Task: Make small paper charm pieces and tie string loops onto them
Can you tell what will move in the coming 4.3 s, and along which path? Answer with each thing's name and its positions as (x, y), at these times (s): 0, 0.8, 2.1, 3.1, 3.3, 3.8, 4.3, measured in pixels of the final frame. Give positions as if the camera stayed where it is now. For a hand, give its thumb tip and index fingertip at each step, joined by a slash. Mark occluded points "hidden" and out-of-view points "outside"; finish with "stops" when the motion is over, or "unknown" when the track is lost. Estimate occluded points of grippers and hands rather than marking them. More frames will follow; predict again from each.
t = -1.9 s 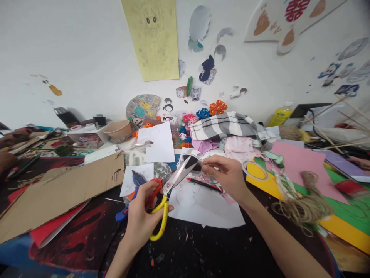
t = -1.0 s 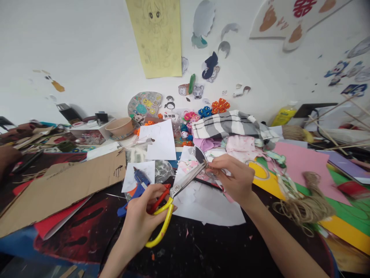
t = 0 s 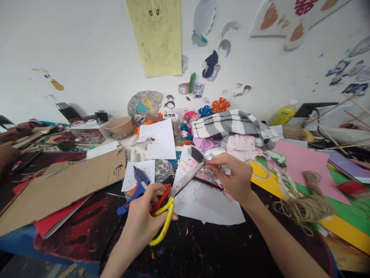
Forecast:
red and yellow handled scissors: (173, 192) (182, 167) (185, 170) (180, 177) (172, 184) (180, 184) (180, 185)
black and white paper charm with string loop: (198, 155) (193, 171) (194, 168) (198, 174) (208, 168) (203, 170) (204, 170)
left hand: (171, 210)/(166, 192) (196, 174)/(179, 168) (198, 173)/(181, 169) (190, 186)/(171, 169) (177, 196)/(161, 174) (188, 196)/(172, 179) (188, 197)/(173, 182)
right hand: (208, 166)/(210, 166) (199, 176)/(198, 176) (200, 173)/(198, 174) (204, 168)/(203, 166) (204, 167)/(205, 165) (206, 169)/(203, 167) (206, 170)/(204, 171)

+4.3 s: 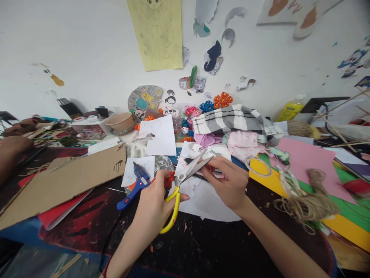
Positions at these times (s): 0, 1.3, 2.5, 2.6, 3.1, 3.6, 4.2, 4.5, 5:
red and yellow handled scissors: (178, 181) (177, 182) (164, 164) (164, 168) (160, 166) (178, 175) (176, 175) (175, 178) (174, 180)
black and white paper charm with string loop: (202, 167) (201, 168) (208, 157) (204, 158) (199, 161) (207, 160) (206, 163) (206, 167) (204, 167)
left hand: (186, 194)/(171, 178) (183, 193)/(172, 183) (164, 171)/(159, 160) (163, 174)/(157, 165) (166, 172)/(153, 165) (181, 183)/(168, 170) (178, 184)/(168, 171) (176, 185)/(166, 170) (177, 188)/(169, 173)
right hand: (205, 166)/(203, 168) (206, 168)/(201, 165) (218, 148)/(214, 144) (215, 149)/(211, 145) (210, 154)/(209, 151) (212, 157)/(211, 154) (212, 164)/(225, 156) (214, 166)/(224, 165) (213, 166)/(221, 167)

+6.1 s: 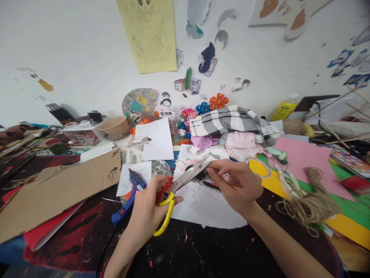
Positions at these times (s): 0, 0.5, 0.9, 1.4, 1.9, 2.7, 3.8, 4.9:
red and yellow handled scissors: (174, 187) (177, 184) (173, 179) (175, 189) (167, 210) stops
black and white paper charm with string loop: (201, 173) (199, 170) (199, 164) (200, 173) (196, 168) (196, 158) (192, 163) (194, 164)
left hand: (178, 197)/(168, 182) (185, 194)/(173, 183) (180, 184)/(169, 181) (172, 197)/(170, 192) (196, 168)/(196, 166) (185, 173)/(197, 162) (186, 168)/(176, 142) (181, 169)/(183, 155)
right hand: (211, 173)/(217, 175) (210, 167)/(216, 167) (212, 160)/(218, 161) (209, 162)/(207, 162) (199, 165)/(201, 145) (205, 156)/(208, 158) (201, 163)/(207, 167) (203, 166)/(209, 169)

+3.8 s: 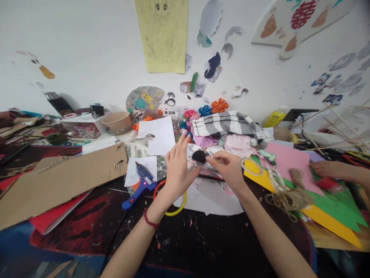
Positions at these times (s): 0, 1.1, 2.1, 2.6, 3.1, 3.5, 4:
black and white paper charm with string loop: (199, 158) (201, 158) (205, 162) (206, 162) (206, 163) (206, 163) (203, 167)
left hand: (193, 161)/(188, 138) (191, 161)/(194, 149) (201, 167)/(201, 172) (203, 169)/(203, 175) (203, 170)/(203, 174) (202, 169)/(202, 175) (199, 164)/(203, 158)
right hand: (207, 158)/(212, 162) (210, 160)/(214, 163) (213, 161)/(216, 164) (214, 160)/(217, 163) (214, 161)/(217, 164) (214, 162)/(218, 164) (209, 170)/(211, 173)

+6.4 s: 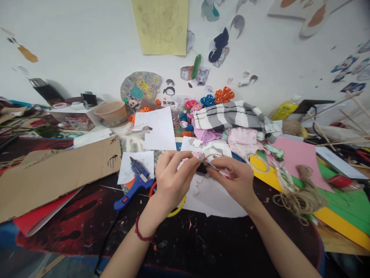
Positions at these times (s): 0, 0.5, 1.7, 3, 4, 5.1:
black and white paper charm with string loop: (203, 166) (203, 166) (200, 167) (200, 164) (207, 124) (236, 152)
left hand: (195, 162)/(199, 162) (196, 163)/(200, 162) (201, 165)/(199, 163) (196, 160)/(196, 160) (198, 125)/(202, 122) (171, 181)/(169, 193)
right hand: (209, 170)/(210, 170) (209, 171)/(209, 169) (210, 168)/(206, 165) (207, 170)/(201, 163) (212, 129)/(207, 140) (248, 161)/(243, 161)

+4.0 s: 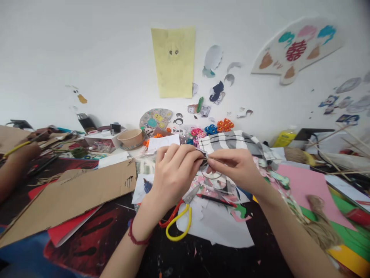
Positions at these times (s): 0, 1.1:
black and white paper charm with string loop: (205, 158) (235, 178)
left hand: (199, 159)/(201, 157) (179, 201)/(177, 213)
right hand: (208, 162)/(206, 168) (246, 187)/(243, 186)

